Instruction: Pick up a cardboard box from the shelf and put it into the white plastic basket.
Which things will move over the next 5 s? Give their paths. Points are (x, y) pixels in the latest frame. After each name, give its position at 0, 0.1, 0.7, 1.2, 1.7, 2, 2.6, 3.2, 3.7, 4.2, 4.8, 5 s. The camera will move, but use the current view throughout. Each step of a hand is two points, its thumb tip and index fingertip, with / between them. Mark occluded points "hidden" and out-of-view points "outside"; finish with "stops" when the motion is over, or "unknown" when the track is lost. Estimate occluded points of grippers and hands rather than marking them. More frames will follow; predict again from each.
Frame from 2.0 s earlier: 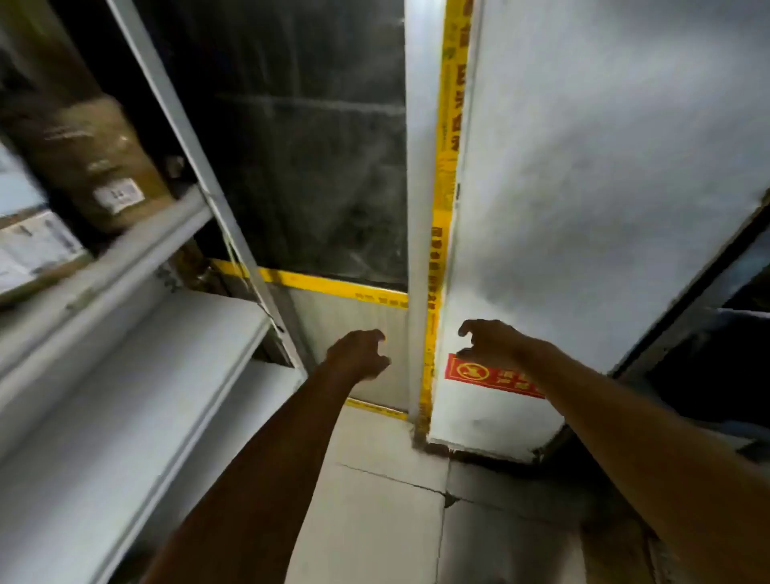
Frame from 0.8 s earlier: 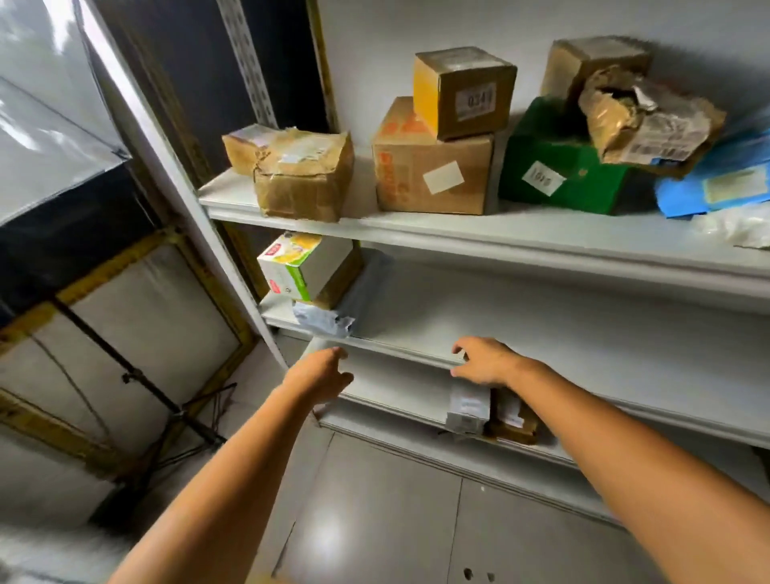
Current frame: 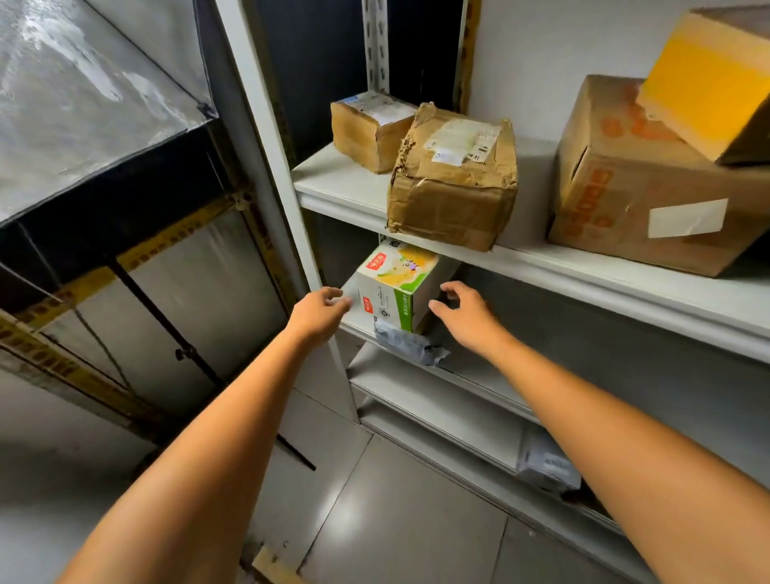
green and white cracker box: (401, 279) (401, 279) (401, 290) (426, 324) (466, 383) (491, 410) (493, 374) (482, 360) (463, 354) (433, 352) (443, 345) (471, 354)
left hand: (352, 296)/(342, 292) (362, 275)/(353, 276) (380, 314)/(371, 287) (404, 375)/(394, 343) (478, 476)/(453, 412) (538, 545)/(495, 469) (556, 526)/(496, 434) (548, 507)/(481, 409) (518, 520)/(463, 421) (471, 531)/(434, 440) (503, 513)/(451, 419) (551, 517)/(496, 425)
right hand: (432, 301)/(439, 287) (428, 282)/(439, 275) (421, 301)/(436, 277) (455, 364)/(466, 331) (537, 468)/(534, 409) (599, 531)/(580, 449) (627, 515)/(605, 425) (620, 496)/(605, 436) (601, 502)/(584, 421) (559, 524)/(555, 412) (584, 498)/(571, 401) (625, 505)/(606, 418)

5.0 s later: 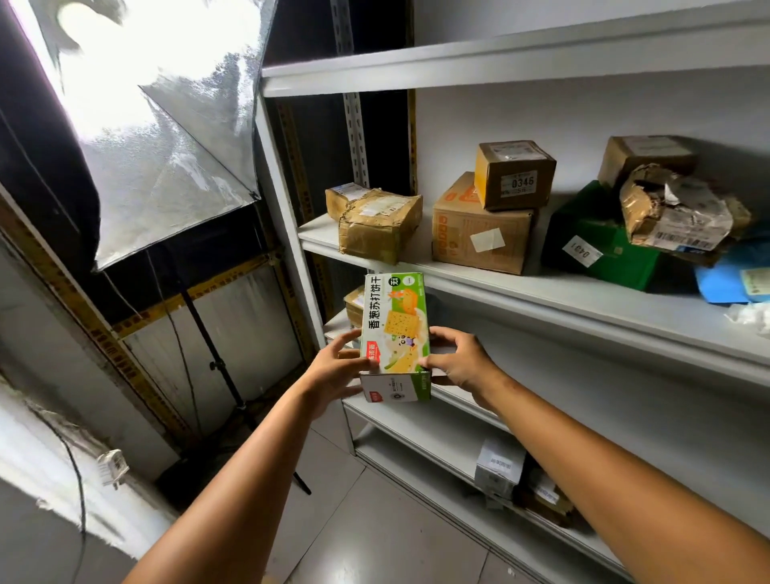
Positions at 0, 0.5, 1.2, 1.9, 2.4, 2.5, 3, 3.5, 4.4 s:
green and white cracker box: (396, 335) (526, 390) (724, 458) outside outside outside outside stops
left hand: (380, 366)/(367, 333) (515, 420)/(502, 386) (700, 469)/(690, 435) outside outside outside (676, 467)/(675, 448) (423, 399)/(424, 382) (353, 345)/(350, 339)
right hand: (420, 365)/(425, 333) (562, 429)/(567, 396) (754, 503)/outside outside outside outside outside (509, 406)/(507, 386) (397, 337)/(402, 332)

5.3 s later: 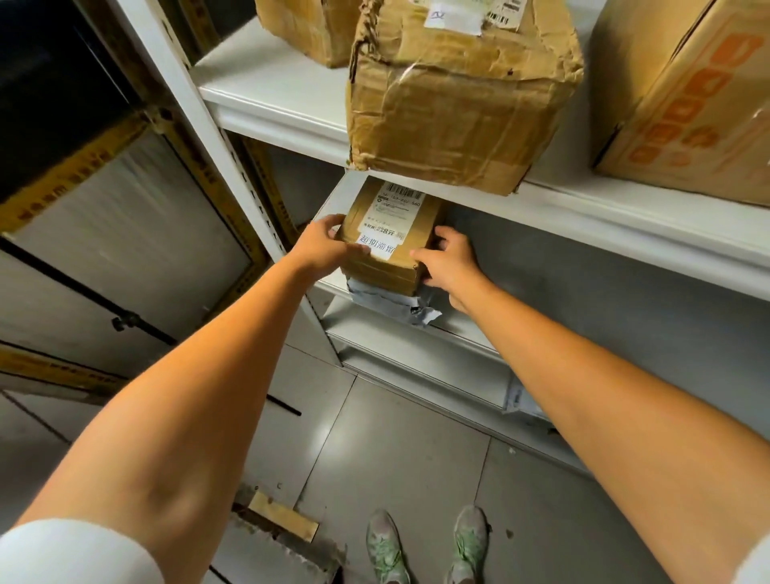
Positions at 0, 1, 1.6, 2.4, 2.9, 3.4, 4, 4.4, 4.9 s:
small brown cardboard box with white label: (387, 232) (653, 353) outside hidden hidden hidden hidden hidden hidden
left hand: (367, 251)/(349, 219) (612, 385)/(607, 331) outside outside unknown
right hand: (411, 254)/(433, 227) (678, 417)/(713, 380) outside unknown

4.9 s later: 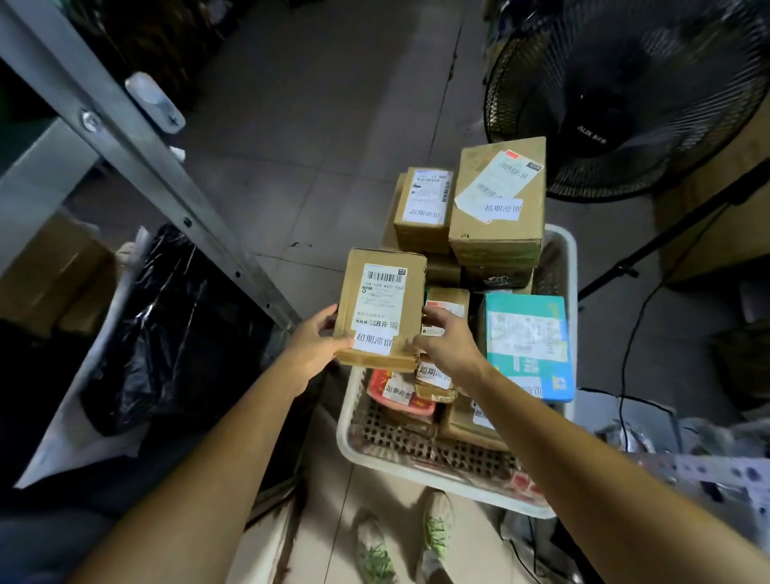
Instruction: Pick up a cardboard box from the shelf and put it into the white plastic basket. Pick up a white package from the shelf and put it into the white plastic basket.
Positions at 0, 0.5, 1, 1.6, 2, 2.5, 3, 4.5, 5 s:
small brown cardboard box with white label: (380, 308) (415, 307) (530, 325) (550, 335) stops
left hand: (354, 345)/(345, 305) (385, 347)/(373, 302) (495, 364)/(476, 311) (516, 374)/(498, 319) (492, 341)/(495, 309) (382, 382)/(373, 352) outside unknown
right hand: (409, 344)/(417, 309) (449, 351)/(453, 309) (580, 381)/(579, 336) (596, 389)/(592, 347) (612, 365)/(611, 332) (511, 382)/(507, 341) outside unknown

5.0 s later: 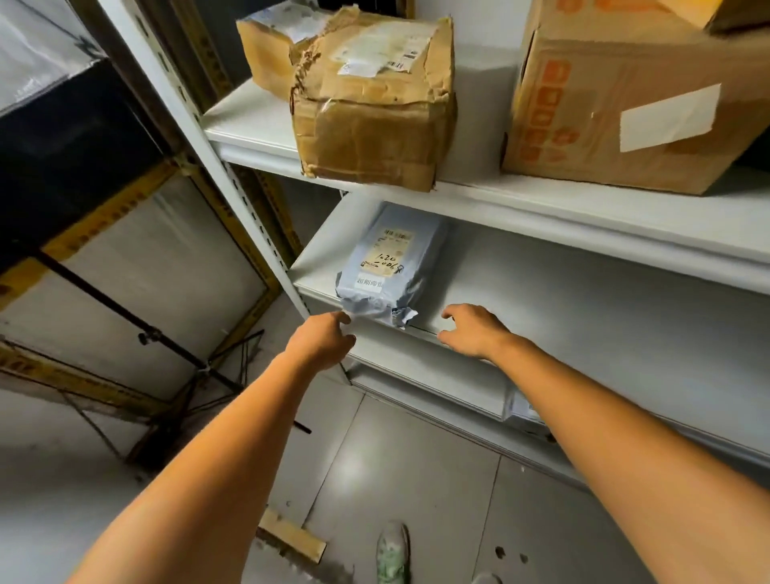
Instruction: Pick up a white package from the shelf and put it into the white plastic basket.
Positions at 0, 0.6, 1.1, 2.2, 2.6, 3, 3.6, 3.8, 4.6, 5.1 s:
bluish-white plastic mailer package: (390, 259) (386, 255) (389, 282) (558, 333) outside outside hidden hidden hidden hidden
left hand: (354, 335)/(350, 320) (362, 284)/(359, 265) (375, 314)/(366, 293) (518, 360)/(520, 318) (700, 462)/(696, 398) outside outside unknown
right hand: (441, 334)/(444, 314) (392, 285)/(412, 270) (413, 317)/(430, 287) (573, 383)/(610, 348) outside outside unknown

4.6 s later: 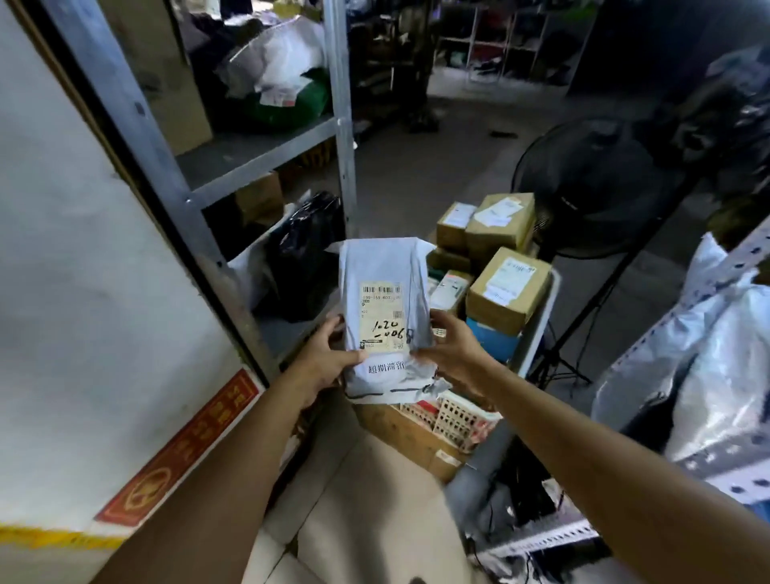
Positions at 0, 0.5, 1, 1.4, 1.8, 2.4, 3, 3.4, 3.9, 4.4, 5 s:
bluish-white plastic mailer package: (385, 318) (463, 223) (420, 226) (398, 245) (404, 261) (414, 269) (413, 269) (415, 263) (415, 263) (415, 263) hidden
left hand: (367, 354)/(345, 317) (437, 251)/(432, 224) (396, 251)/(397, 232) (378, 265)/(380, 248) (383, 283)/(385, 266) (394, 295)/(396, 277) (386, 292)/(387, 277) (383, 264)/(386, 256) (354, 260)/(351, 252) (230, 359)/(217, 347) outside
right hand: (409, 355)/(417, 317) (474, 260)/(491, 234) (427, 254)/(447, 239) (406, 271)/(423, 257) (410, 287)/(426, 275) (417, 295)/(435, 282) (424, 290)/(435, 284) (434, 266)/(444, 264) (410, 254)/(415, 244) (297, 307)/(298, 296) outside

